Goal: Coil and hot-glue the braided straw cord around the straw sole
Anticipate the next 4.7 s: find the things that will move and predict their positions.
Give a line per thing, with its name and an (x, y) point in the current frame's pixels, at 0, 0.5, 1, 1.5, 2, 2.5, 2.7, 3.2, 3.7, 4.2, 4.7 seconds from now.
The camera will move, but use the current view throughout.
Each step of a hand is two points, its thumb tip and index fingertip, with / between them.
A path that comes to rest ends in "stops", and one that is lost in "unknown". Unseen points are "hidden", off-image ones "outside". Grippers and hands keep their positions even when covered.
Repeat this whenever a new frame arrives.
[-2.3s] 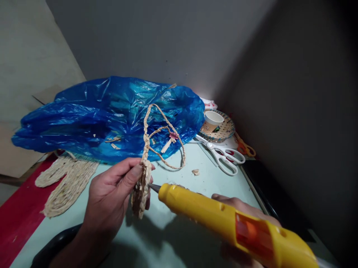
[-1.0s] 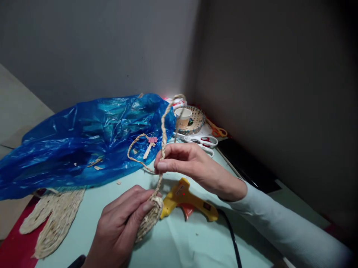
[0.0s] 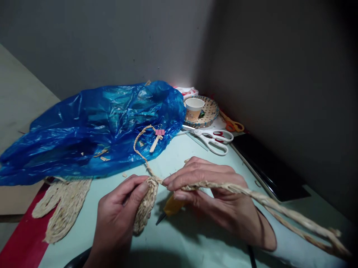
coiled straw sole: (145, 205) (143, 206) (147, 208) (157, 205) (155, 206) (156, 212) (155, 212) (161, 224) (174, 207) (169, 171) (190, 150)
braided straw cord: (263, 198) (217, 227) (200, 223) (206, 218) (194, 225) (204, 219) (214, 214) (226, 202) (215, 167) (199, 130) (221, 111)
left hand: (151, 180)/(151, 182) (149, 179)/(147, 178) (154, 182)/(151, 184) (160, 186)/(155, 186) (159, 186)/(150, 188) (158, 183)/(150, 183) (153, 181)/(150, 182) (148, 180)/(149, 182) (154, 182)/(156, 188) (140, 173)/(138, 167) (128, 165)/(121, 165)
right hand: (172, 197)/(166, 194) (167, 206)/(153, 198) (165, 208)/(156, 202) (169, 206)/(166, 206) (161, 208)/(159, 215) (160, 202)/(161, 210) (159, 197)/(155, 202) (161, 190)/(156, 190) (167, 177)/(165, 178) (174, 168)/(174, 164) (200, 144)/(194, 143)

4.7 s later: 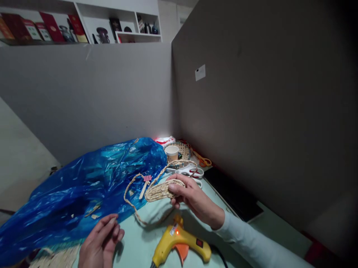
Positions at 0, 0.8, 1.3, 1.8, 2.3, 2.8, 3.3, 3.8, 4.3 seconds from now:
coiled straw sole: (164, 191) (159, 208) (160, 209) (157, 215) (153, 221) (161, 199) (157, 203) (155, 209) (154, 214)
braided straw cord: (178, 162) (172, 168) (172, 168) (165, 177) (164, 190) (170, 167) (169, 168) (169, 170) (170, 173)
left hand: (120, 216)/(114, 217) (140, 221)/(138, 242) (147, 230)/(143, 240) (145, 223)/(147, 224) (146, 224)/(144, 229) (122, 211)/(129, 203) (138, 218)/(136, 218) (137, 223)/(137, 243) (139, 228)/(144, 248)
right hand: (168, 185)/(168, 185) (162, 196)/(162, 199) (162, 195)/(162, 201) (157, 204)/(158, 209) (155, 208)/(158, 217) (162, 192)/(162, 200) (162, 193)/(165, 203) (161, 196)/(163, 206) (161, 200)/(162, 210)

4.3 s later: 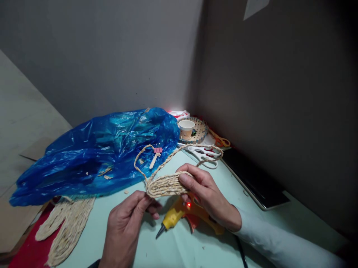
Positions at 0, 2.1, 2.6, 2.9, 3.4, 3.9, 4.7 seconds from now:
coiled straw sole: (167, 185) (173, 174) (170, 183) (169, 190) (165, 196) (162, 210) (160, 205)
braided straw cord: (189, 146) (187, 141) (188, 144) (189, 147) (180, 154) (181, 163) (176, 159)
left hand: (151, 196)/(155, 213) (122, 248)/(126, 232) unknown
right hand: (177, 173)/(177, 183) (181, 164)/(176, 170) (180, 172)/(179, 182) (180, 177)/(181, 187) (177, 184)/(175, 191) (178, 196)/(172, 207) (169, 189)/(171, 203)

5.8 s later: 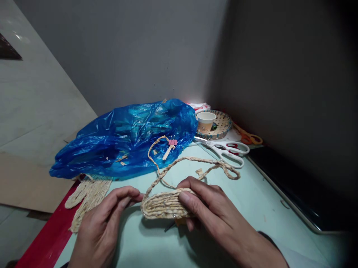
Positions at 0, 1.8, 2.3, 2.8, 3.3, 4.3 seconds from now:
coiled straw sole: (168, 205) (169, 202) (166, 209) (167, 213) (165, 215) (162, 221)
braided straw cord: (193, 159) (193, 153) (193, 160) (200, 181) (201, 182) (203, 204)
left hand: (129, 200)/(137, 195) (104, 214)/(117, 232) (145, 220)/(146, 192) (148, 226)/(152, 196) (145, 214)/(161, 197) (149, 203)/(154, 200)
right hand: (177, 187)/(179, 209) (180, 185)/(179, 206) (176, 192)/(170, 207) (177, 203)/(164, 196) (177, 208)/(167, 197) (176, 236)/(156, 211)

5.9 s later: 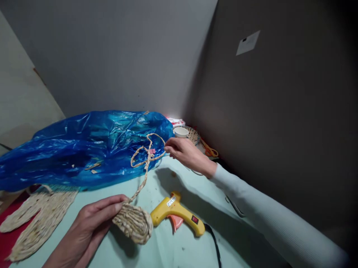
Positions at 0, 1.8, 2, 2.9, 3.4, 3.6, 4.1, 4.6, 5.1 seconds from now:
yellow hot glue gun: (175, 211) (171, 189) (171, 190) (174, 193) (175, 194) stops
coiled straw sole: (133, 223) (129, 234) (130, 234) (130, 234) (130, 233) (130, 232) (128, 230) stops
braided straw cord: (157, 136) (152, 178) (152, 178) (160, 181) (164, 180) (165, 180) (167, 179) (168, 179) (165, 181)
left hand: (121, 202)/(123, 196) (113, 210)/(119, 208) (115, 209)/(121, 206) (114, 207)/(119, 206) (114, 207)/(118, 205) (114, 207)/(118, 206) (113, 204)/(116, 204) (108, 207)/(114, 206) (104, 207)/(110, 206)
right hand: (161, 152)/(163, 150) (177, 208)/(170, 183) (175, 208)/(167, 186) (177, 212)/(169, 187) (178, 211)/(169, 197) (177, 211)/(167, 194) (178, 212)/(169, 195) (178, 212)/(173, 201) (176, 209)/(175, 202)

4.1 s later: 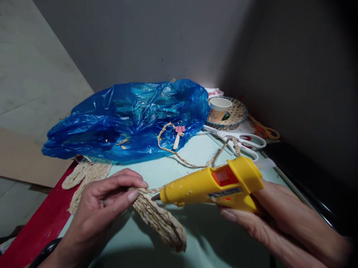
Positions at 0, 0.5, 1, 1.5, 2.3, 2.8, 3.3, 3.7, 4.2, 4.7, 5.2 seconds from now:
yellow hot glue gun: (220, 187) (221, 188) (224, 188) (226, 191) (225, 189) (226, 188) (228, 188) (228, 187) (229, 188) (231, 186) (231, 186)
coiled straw sole: (159, 219) (158, 218) (157, 217) (155, 214) (152, 212) (151, 211) (149, 209) (148, 206) (147, 205) (146, 204) (145, 203)
braided straw cord: (205, 165) (206, 165) (203, 167) (198, 171) (193, 170) (192, 169) (192, 168) (190, 166) (190, 165) (188, 164) (188, 163)
left hand: (141, 186)/(144, 187) (136, 187)/(142, 188) (132, 187)/(137, 188) (132, 185)/(137, 185) (132, 184)/(133, 182) (129, 184)/(129, 181) (130, 182)/(129, 179) (128, 180)/(127, 176) (127, 180)/(125, 175) (127, 179)/(124, 174) (126, 180)/(123, 173)
right hand: (226, 212)/(210, 186) (227, 215)/(217, 196) (225, 210)/(219, 198) (224, 218)/(216, 197) (229, 216)/(221, 197) (227, 219)/(222, 199) (226, 189)/(208, 180) (229, 215)/(236, 212) (231, 215)/(230, 208) (240, 213)/(238, 205) (222, 199)/(209, 181)

